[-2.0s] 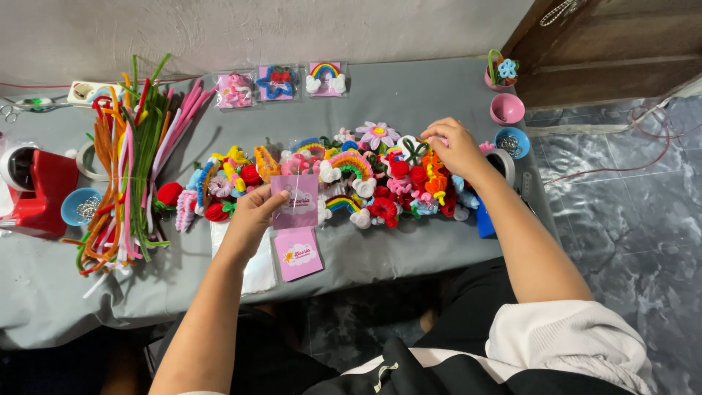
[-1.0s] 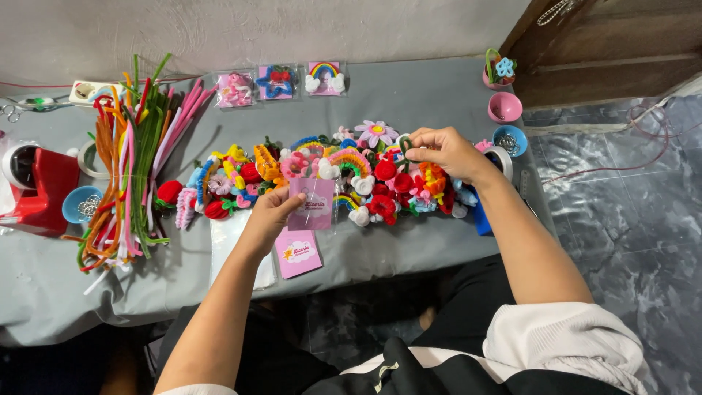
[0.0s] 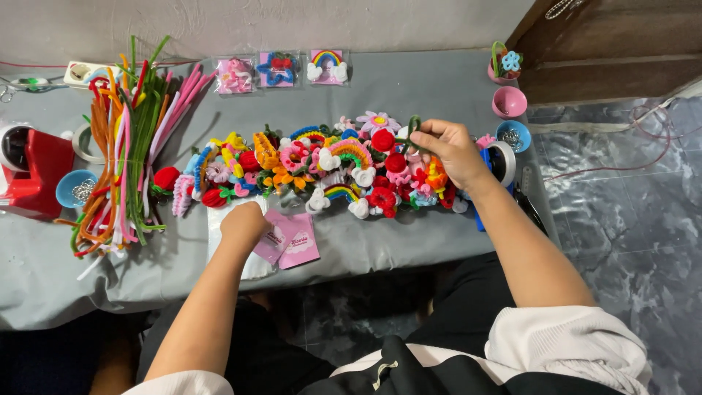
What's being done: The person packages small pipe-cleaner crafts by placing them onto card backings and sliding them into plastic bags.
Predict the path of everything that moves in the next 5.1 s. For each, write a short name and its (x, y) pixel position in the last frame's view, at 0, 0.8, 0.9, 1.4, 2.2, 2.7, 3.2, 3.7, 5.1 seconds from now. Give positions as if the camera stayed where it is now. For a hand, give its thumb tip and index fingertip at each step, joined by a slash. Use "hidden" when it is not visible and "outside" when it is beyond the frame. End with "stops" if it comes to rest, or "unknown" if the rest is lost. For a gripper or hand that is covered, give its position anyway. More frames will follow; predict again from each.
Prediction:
red pipe-cleaner cherries with green bow: (397, 143) (369, 193) (369, 193) (368, 195) (366, 195) (392, 183) (369, 203) (364, 200) (350, 194)
clear plastic bag with pink card: (275, 233) (276, 255) stops
left hand: (269, 228)/(256, 222) (354, 211)/(357, 181) (354, 212)/(357, 183) (356, 214)/(355, 193) (356, 202)/(355, 196) (362, 275)/(355, 288) (365, 220)/(359, 202) (357, 214)/(348, 189) (349, 202)/(338, 184)
right hand: (410, 136)/(410, 139) (376, 178)/(378, 182) (374, 180)/(377, 183) (373, 182)/(370, 184) (369, 180)/(367, 183) (400, 170)/(399, 174) (376, 194)/(377, 198) (372, 191)/(377, 196) (354, 210)/(355, 210)

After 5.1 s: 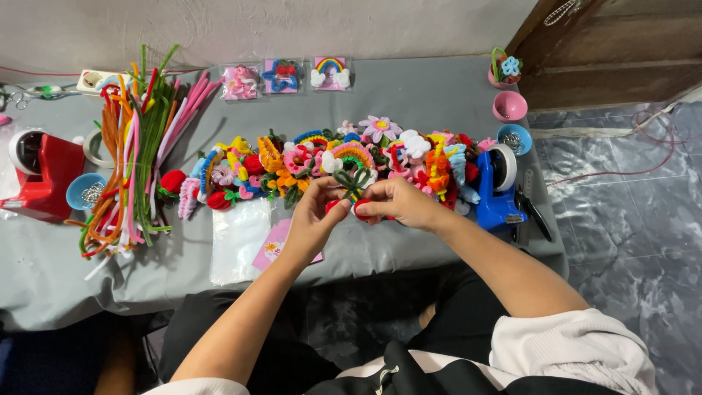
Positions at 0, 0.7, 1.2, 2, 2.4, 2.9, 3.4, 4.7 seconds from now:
red pipe-cleaner cherries with green bow: (352, 195) (352, 209) (350, 211) (351, 211) (352, 212) (349, 207) (348, 202) (353, 200)
left hand: (351, 203)/(341, 185) (355, 202)/(353, 204) (353, 202)/(351, 206) (354, 206)/(350, 210) (353, 204)/(353, 208) (350, 205)/(350, 204) (344, 198)/(346, 201) (352, 201)/(350, 198)
right hand: (356, 211)/(358, 211) (355, 197)/(355, 201) (358, 194)/(353, 199) (353, 213)/(351, 206) (354, 206)/(352, 201) (360, 193)/(357, 187) stops

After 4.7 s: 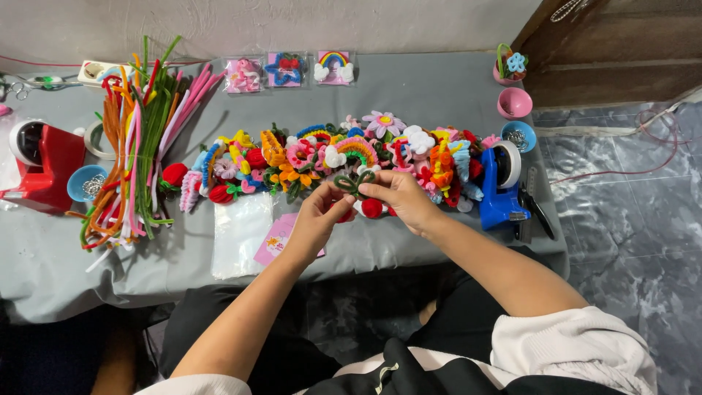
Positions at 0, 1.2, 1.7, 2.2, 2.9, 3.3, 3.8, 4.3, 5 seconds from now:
red pipe-cleaner cherries with green bow: (355, 196) (351, 203) (353, 209) (369, 184) (375, 173) (391, 147) (405, 160) (403, 168) (386, 185)
clear plastic bag with pink card: (279, 238) (279, 238) (279, 238) (279, 238) (297, 232) (327, 205) (341, 192) (339, 202) (351, 216)
left hand: (354, 198)/(352, 194) (351, 195)/(348, 191) (358, 206)/(344, 193) (283, 199)/(279, 196) (295, 212)/(293, 211) (321, 187)/(327, 184) (340, 190)/(340, 186) (338, 192)/(336, 187) (353, 200)/(352, 197)
right hand: (360, 187)/(357, 184) (361, 199)/(360, 198) (358, 198)/(351, 182) (382, 174)/(379, 170) (388, 164)/(386, 160) (407, 140)/(405, 135) (416, 152)/(410, 145) (415, 161)/(407, 158) (397, 174)/(387, 173)

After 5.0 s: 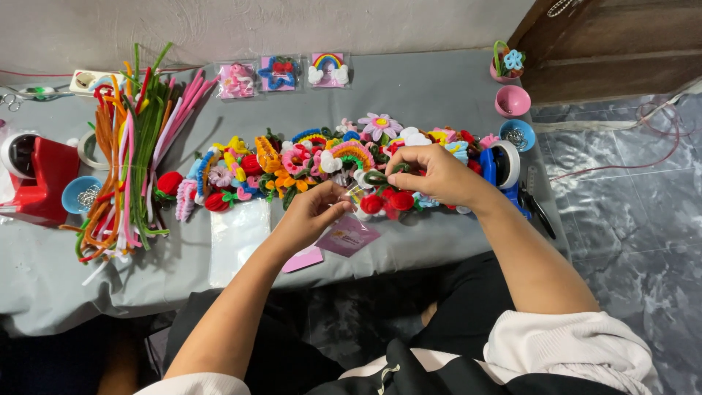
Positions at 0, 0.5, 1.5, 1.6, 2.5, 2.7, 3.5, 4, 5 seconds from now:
red pipe-cleaner cherries with green bow: (385, 191) (370, 189) (388, 156) (384, 159) (369, 173) (363, 170) (369, 178) (367, 186) (363, 184)
clear plastic bag with pink card: (349, 226) (358, 229) (364, 194) (363, 193) (362, 185) (353, 183) (364, 188) stops
left hand: (352, 206)/(351, 203) (345, 194)/(346, 199) (339, 209)/(339, 201) (338, 209)/(338, 199) (340, 185)/(341, 179) (331, 178)/(331, 175) (337, 184)/(340, 178) (341, 178)/(348, 183) (324, 179)/(335, 179)
right hand: (395, 180)/(386, 179) (378, 176)/(376, 173) (402, 146)/(401, 147) (398, 149)/(396, 149) (386, 159)/(387, 164) (405, 147)/(400, 144) (401, 176)/(391, 164) (395, 187)/(391, 179) (407, 162)/(396, 168)

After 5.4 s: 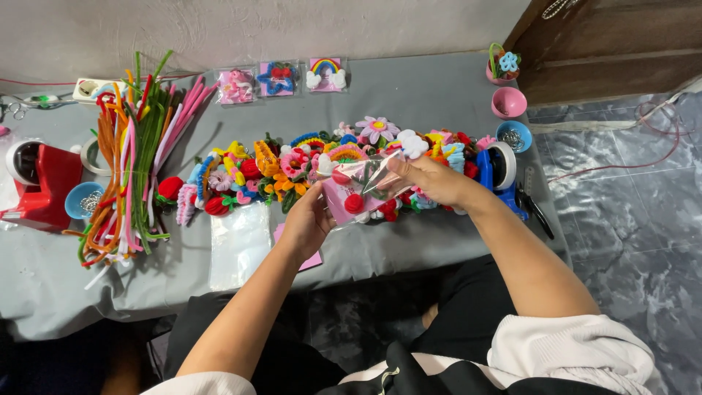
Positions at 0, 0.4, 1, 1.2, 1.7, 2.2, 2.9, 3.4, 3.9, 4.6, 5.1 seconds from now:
red pipe-cleaner cherries with green bow: (356, 185) (350, 190) (347, 188) (347, 189) (348, 196) (340, 190) (339, 198) (334, 194) stops
clear plastic bag with pink card: (356, 192) (353, 193) (350, 192) (349, 192) (350, 198) (343, 191) (342, 201) (336, 198) stops
left hand: (320, 182)/(336, 180) (319, 182)/(336, 183) (318, 174)/(337, 181) (319, 167)/(340, 181) (330, 178)/(336, 187) (320, 167)/(333, 178) (326, 185)/(329, 195) (322, 176)/(322, 188) (322, 180)/(328, 186) (324, 177)/(334, 185) (317, 179)/(326, 186)
right hand: (388, 158)/(374, 188) (381, 164)/(376, 188) (383, 167)/(370, 185) (379, 167)/(366, 178) (377, 174)/(369, 182) (378, 172)/(367, 186) (371, 177)/(361, 180) (373, 183)/(364, 180) (367, 185)/(357, 175) (362, 185)/(352, 181) (363, 190)/(350, 186)

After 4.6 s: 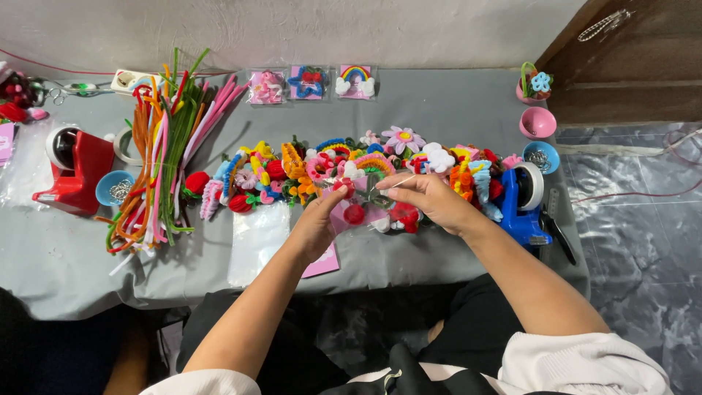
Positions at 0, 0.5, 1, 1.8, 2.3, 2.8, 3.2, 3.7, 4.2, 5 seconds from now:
red pipe-cleaner cherries with green bow: (360, 200) (358, 200) (371, 212) (362, 218) (364, 216) (368, 227) (367, 222) (364, 211) (363, 216) (380, 217)
clear plastic bag with pink card: (361, 203) (360, 202) (374, 213) (365, 213) (366, 211) (371, 221) (369, 217) (366, 205) (365, 209) (379, 209)
left hand: (350, 184)/(357, 192) (342, 184)/(349, 192) (359, 200)/(369, 189) (358, 201)/(362, 197) (355, 194)/(362, 191) (369, 202)/(374, 202) (365, 202)/(372, 202) (348, 189)/(357, 186) (353, 190)/(353, 187) (359, 199)/(359, 203)
right hand: (388, 194)/(377, 190) (388, 200)/(375, 195) (400, 190)/(386, 178) (398, 205)/(387, 184) (394, 213)/(386, 199) (387, 218)/(383, 216) (390, 209)/(380, 208) (402, 183)/(409, 151) (387, 192)/(385, 190) (395, 178)/(394, 178)

